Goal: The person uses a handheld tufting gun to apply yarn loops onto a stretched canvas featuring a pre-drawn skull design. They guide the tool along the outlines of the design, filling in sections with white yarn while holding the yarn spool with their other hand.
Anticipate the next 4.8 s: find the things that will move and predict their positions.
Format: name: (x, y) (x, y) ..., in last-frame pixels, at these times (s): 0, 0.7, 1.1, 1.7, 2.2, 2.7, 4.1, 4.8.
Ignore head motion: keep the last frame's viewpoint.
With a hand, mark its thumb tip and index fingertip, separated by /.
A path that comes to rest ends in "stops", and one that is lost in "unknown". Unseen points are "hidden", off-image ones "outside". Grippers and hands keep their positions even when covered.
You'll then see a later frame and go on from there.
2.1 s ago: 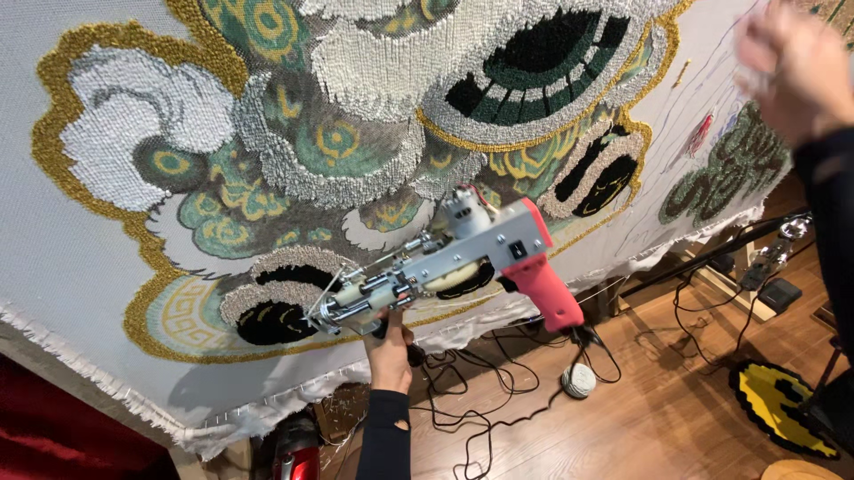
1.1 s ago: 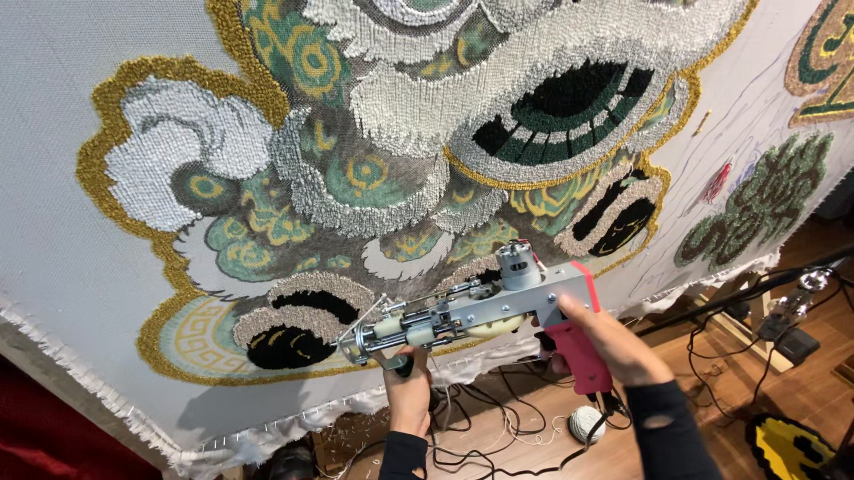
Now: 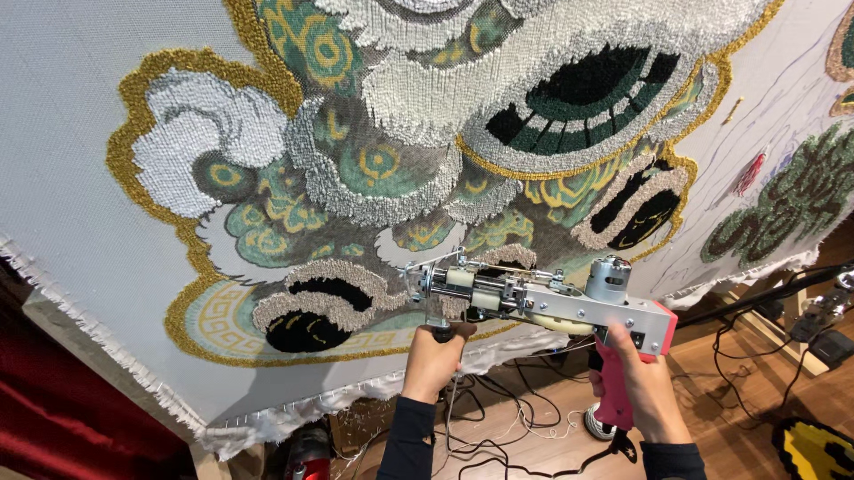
pink and silver tufting gun: (571, 309) (587, 295) (605, 290) (617, 256) (605, 246) (562, 242) (565, 230) (610, 233)
white yarn strand: (451, 400) (471, 364) (480, 356) (499, 329) (493, 323) (484, 318) hidden (477, 322)
left hand: (468, 330)/(471, 334) (477, 286)/(483, 292) (497, 270)/(498, 275) (512, 236)/(508, 246) (505, 228)/(499, 238) (482, 220)/(461, 246) (471, 200)/(457, 225) (512, 220)/(511, 213)
right hand: (615, 327)/(606, 335) (627, 330)/(608, 327) (615, 339)/(608, 345) (627, 300)/(610, 308) (612, 290)/(602, 297) (560, 282)/(570, 284) (554, 265)/(554, 280) (615, 279)/(597, 280)

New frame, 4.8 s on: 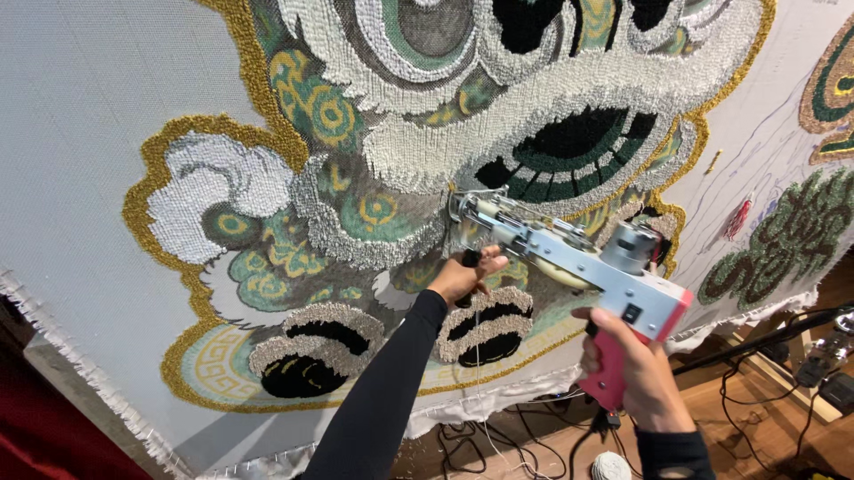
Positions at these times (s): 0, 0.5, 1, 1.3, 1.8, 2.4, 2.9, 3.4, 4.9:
pink and silver tufting gun: (594, 273) (634, 300) (615, 311) (606, 315) (590, 323) (582, 315) (535, 305) (490, 314) (350, 393)
white yarn strand: (470, 360) (496, 368) (496, 384) (486, 394) (474, 400) (467, 408) (439, 427) (461, 371) (582, 257)
left hand: (502, 260)/(502, 253) (525, 280)/(522, 280) (513, 294)/(512, 295) (502, 304)/(501, 307) (487, 323)/(484, 327) (474, 320)/(474, 322) (433, 327)/(447, 331) (386, 334)/(388, 338) (259, 423)/(255, 425)
right hand: (598, 318)/(582, 319) (650, 350)/(613, 344) (636, 363)/(600, 364) (627, 367)/(594, 370) (615, 369)/(591, 377) (612, 360)/(588, 367) (557, 328)/(510, 328) (532, 425)/(547, 422) (597, 156)/(593, 149)

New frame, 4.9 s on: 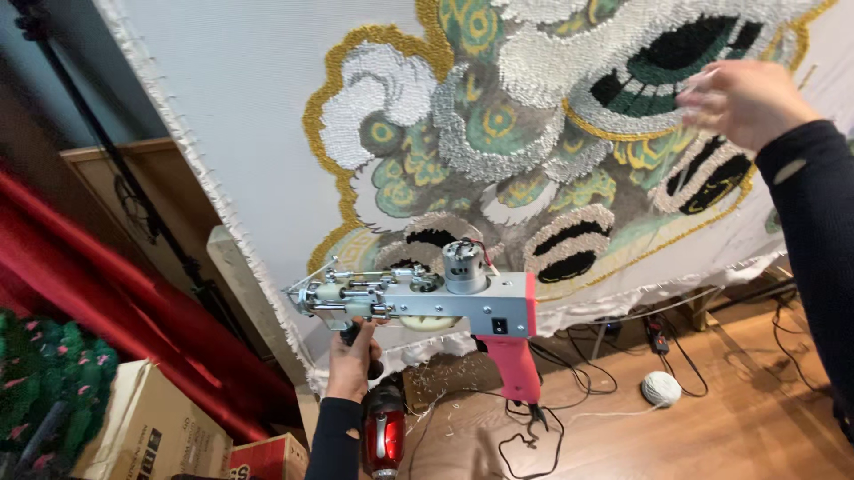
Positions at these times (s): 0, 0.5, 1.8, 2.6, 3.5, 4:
pink and silver tufting gun: (447, 304) (482, 288) (519, 275) (504, 289) (489, 280) (480, 273)
white yarn strand: (681, 180) (626, 311) (420, 350) (413, 343) (406, 339) (402, 335)
left hand: (371, 324)/(367, 325) (403, 306)/(398, 308) (429, 273)/(432, 283) (422, 279)/(422, 287) (412, 276)/(413, 286) (410, 269)/(406, 278)
right hand: (714, 75)/(706, 70) (591, 236)/(577, 212) (540, 312)/(538, 324) (515, 325)/(512, 330) (492, 314)/(490, 320) (476, 304)/(479, 310)

